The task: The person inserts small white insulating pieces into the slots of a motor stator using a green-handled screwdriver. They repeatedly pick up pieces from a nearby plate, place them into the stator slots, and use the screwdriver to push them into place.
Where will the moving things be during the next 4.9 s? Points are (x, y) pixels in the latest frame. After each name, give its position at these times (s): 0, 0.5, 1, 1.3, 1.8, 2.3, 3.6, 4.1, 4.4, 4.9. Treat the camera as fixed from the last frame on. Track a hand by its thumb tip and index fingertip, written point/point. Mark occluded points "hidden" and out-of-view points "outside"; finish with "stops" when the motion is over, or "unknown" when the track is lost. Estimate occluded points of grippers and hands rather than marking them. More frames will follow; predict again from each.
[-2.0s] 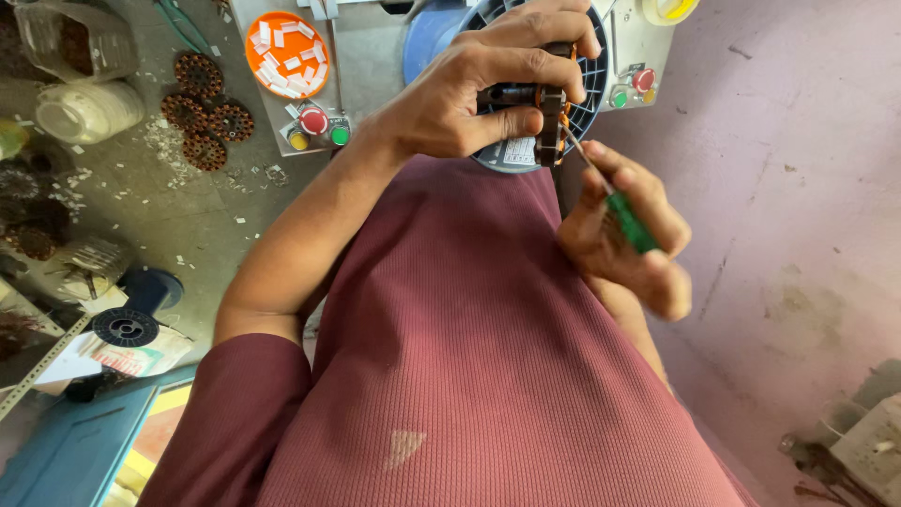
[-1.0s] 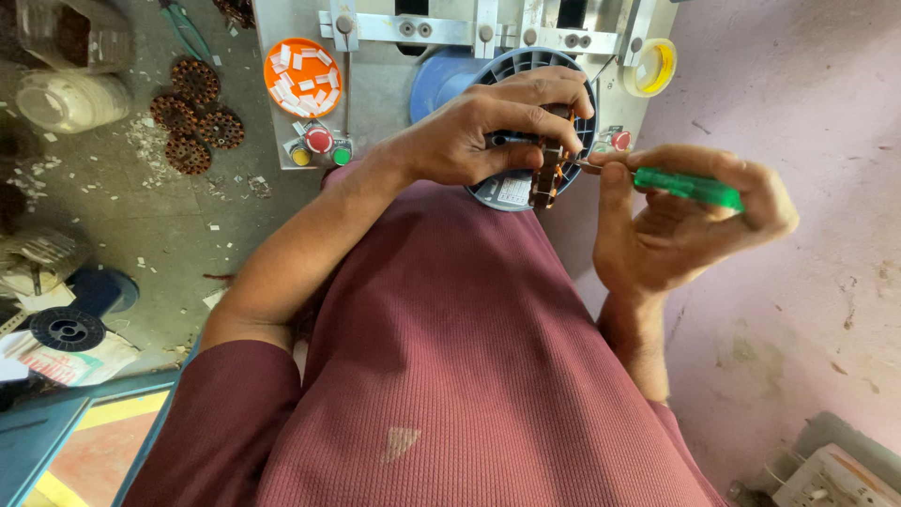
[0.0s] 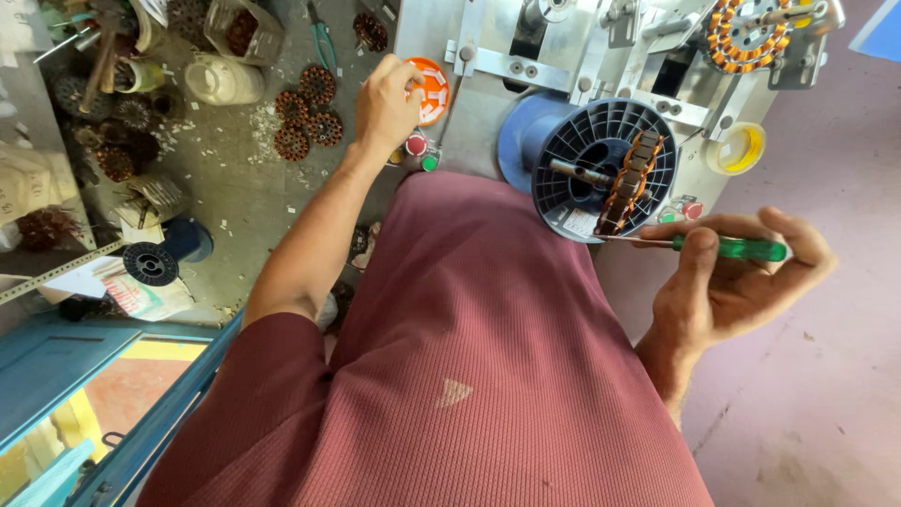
copper-wound motor stator: (629, 183) (629, 183) (629, 183) (629, 183) (629, 183) (629, 183) (628, 203) stops
green-handled screwdriver: (711, 245) (699, 241) (653, 249) (683, 245) (679, 258) (692, 284) (672, 271) (661, 258) (696, 236) (709, 226)
small white insulating piece: hidden hidden (541, 137) (630, 193) (640, 218) (654, 232) (642, 214) (635, 209) (636, 216) (640, 221)
left hand: (417, 87)/(419, 80) (436, 82)/(434, 79) (517, 128)/(515, 125) (622, 177)/(629, 173) (632, 211)/(641, 207) (642, 226)/(651, 217) (618, 221)/(653, 196) (622, 213)/(662, 192) (623, 217)/(660, 193) (610, 228)/(669, 183)
right hand: (707, 223)/(763, 224) (693, 218)/(738, 220) (603, 213)/(623, 192) (628, 199)/(658, 192) (652, 218)/(668, 215) (651, 235)/(672, 228) (645, 219)/(661, 223) (639, 216)/(646, 216) (644, 216)/(650, 211) (647, 221)/(663, 211)

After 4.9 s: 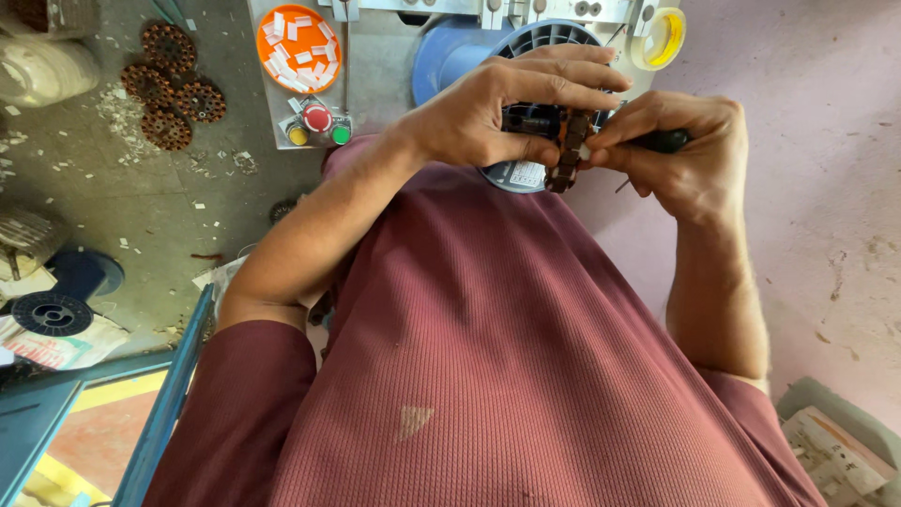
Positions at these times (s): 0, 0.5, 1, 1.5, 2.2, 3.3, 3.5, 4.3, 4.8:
copper-wound motor stator: (572, 141) (568, 140) (572, 140) (577, 140) (588, 140) (593, 147) (593, 144) (589, 145) (581, 147)
green-handled screwdriver: (656, 144) (653, 134) (659, 135) (658, 141) (684, 163) (675, 172) (662, 174) (667, 175) (635, 154)
left hand: (555, 170)/(612, 107) (548, 170)/(612, 104) (551, 170)/(612, 104) (558, 172)/(612, 104) (554, 140)/(608, 103) (558, 145)/(606, 105) (555, 144)/(605, 104) (566, 170)/(606, 111) (554, 181)/(613, 113)
right hand: (592, 150)/(606, 137) (594, 149)/(602, 139) (591, 146)/(609, 133) (587, 151)/(604, 137) (636, 161)/(754, 150) (616, 153)/(734, 168) (610, 156)/(717, 173) (617, 161)/(712, 176) (586, 156)/(610, 155)

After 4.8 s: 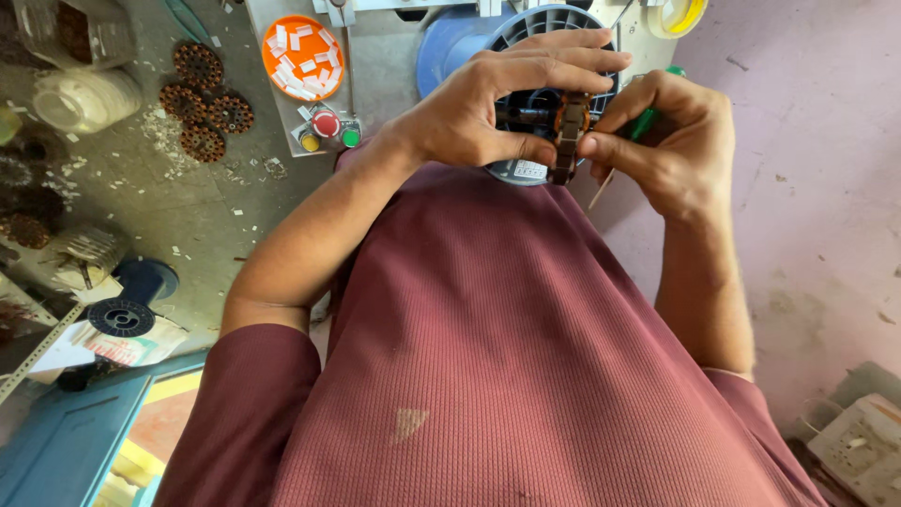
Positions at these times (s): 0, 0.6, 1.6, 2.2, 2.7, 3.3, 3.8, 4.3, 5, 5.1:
copper-wound motor stator: (569, 132) (572, 123) (710, 106) (710, 106) (710, 106) (717, 112) (683, 110) (637, 105) (557, 119) (548, 123)
green-handled screwdriver: (638, 131) (626, 133) (680, 69) outside (639, 0) outside (669, 29) (760, 79) (630, 213) (582, 213)
left hand: (552, 167)/(606, 90) (560, 201)/(603, 42) (876, 403)/outside outside/(863, 371) (736, 247)/(598, 190) (713, 120)/(700, 42) (686, 139)/(681, 49) (614, 152)/(652, 36) (541, 121)/(570, 86) (543, 124)/(563, 87)
right hand: (584, 139)/(611, 134) (578, 148)/(594, 131) (668, 65)/(696, 22) outside outside outside (675, 25)/(693, 6) (742, 72)/(824, 61) (598, 175)/(705, 233) (571, 176)/(608, 188)

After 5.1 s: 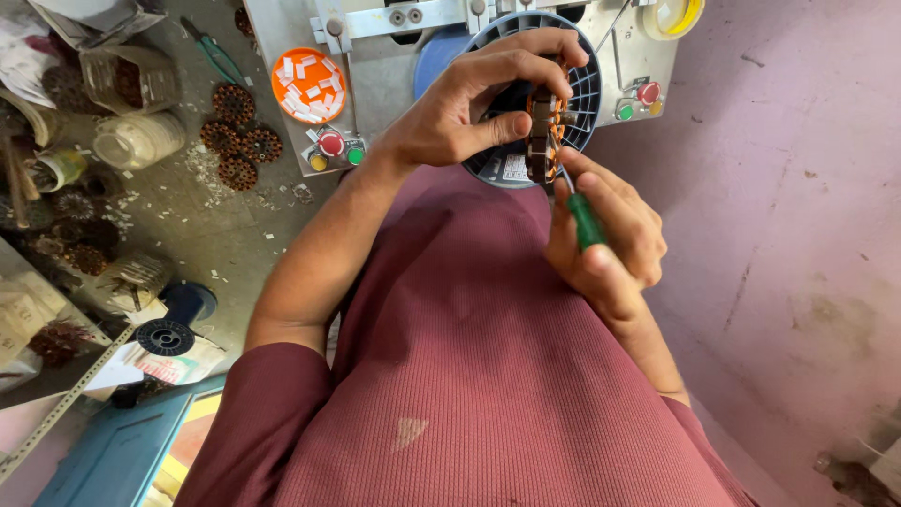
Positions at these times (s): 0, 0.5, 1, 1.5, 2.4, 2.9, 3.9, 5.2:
green-handled screwdriver: (579, 208) (596, 210) (613, 141) (664, 107) (734, 91) (715, 107) (595, 193) (603, 197)
small white insulating piece: hidden hidden hidden hidden hidden hidden (542, 182) (557, 152)
left hand: (539, 131)/(554, 96) (540, 138)/(552, 102) (542, 135)/(555, 100) (535, 134)/(557, 104) (290, 81)/(285, 70) (287, 76)/(279, 73) (536, 180)/(531, 176) (530, 174)/(539, 122)
right hand: (569, 176)/(596, 183) (576, 178)/(607, 237) (590, 128)/(658, 146) (614, 104)/(713, 92) (660, 104)/(744, 65) (690, 89)/(757, 65) (553, 174)/(560, 167) (563, 159)/(581, 148)

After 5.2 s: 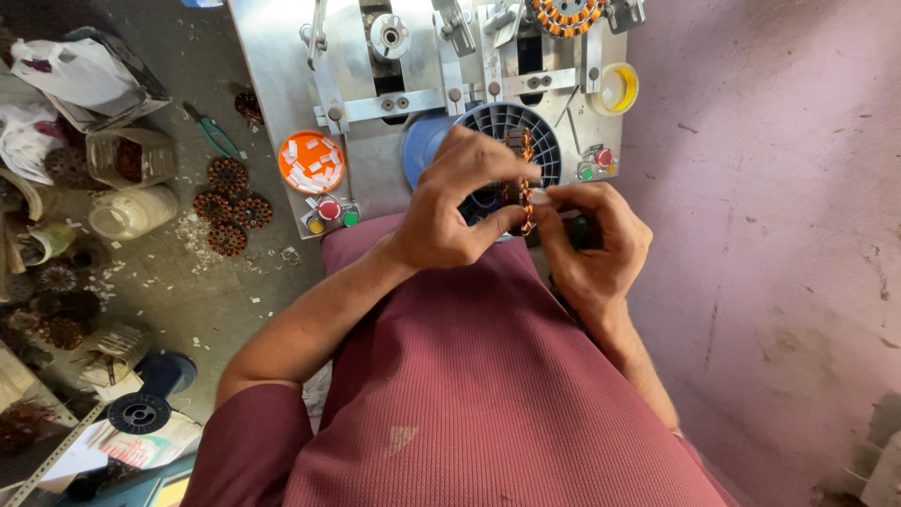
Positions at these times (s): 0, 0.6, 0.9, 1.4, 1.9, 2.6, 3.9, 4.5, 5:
green-handled screwdriver: (579, 230) (577, 229) (572, 230) (561, 221) (574, 191) (576, 172) (640, 167) (617, 191) (615, 194)
left hand: (519, 215)/(524, 172) (515, 201)/(533, 171) (518, 205)/(532, 169) (513, 207)/(533, 174) (514, 203)/(535, 171) (508, 216)/(531, 143) (491, 182)/(533, 154) (502, 184)/(528, 147) (501, 177)/(532, 147)
right hand: (544, 202)/(558, 192) (542, 195)/(557, 194) (539, 198)/(551, 197) (536, 197)/(539, 191) (539, 192)/(539, 185) (538, 197)/(545, 184) (656, 161)/(689, 136) (568, 194)/(694, 183) (573, 188)/(699, 196)

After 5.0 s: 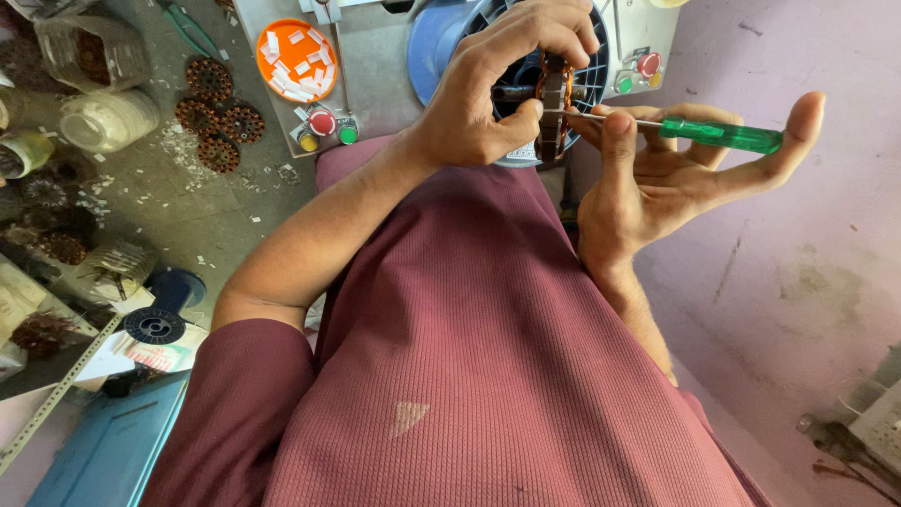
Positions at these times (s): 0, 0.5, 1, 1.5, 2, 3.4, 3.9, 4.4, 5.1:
copper-wound motor stator: (553, 104) (553, 103) (556, 90) (554, 99) (555, 105) (553, 112) (533, 86) stops
green-handled screwdriver: (679, 128) (673, 112) (725, 128) (623, 206) (618, 189) (626, 134) hidden hidden (653, 167)
left hand: (524, 100)/(572, 59) (523, 100)/(562, 65) (553, 153)/(587, 28) (566, 157)/(589, 57) (553, 122)/(571, 82) (551, 119)/(581, 80) (304, 44)/(293, 28) (299, 58)/(292, 45) (573, 153)/(613, 150)
right hand: (621, 117)/(800, 137) (614, 95)/(803, 97) (677, 114)/(839, 130) (593, 174)/(676, 248) (601, 160)/(651, 222) (587, 108)/(676, 117) (588, 261)/(564, 250) (597, 311)/(576, 289) (570, 161)/(586, 134)

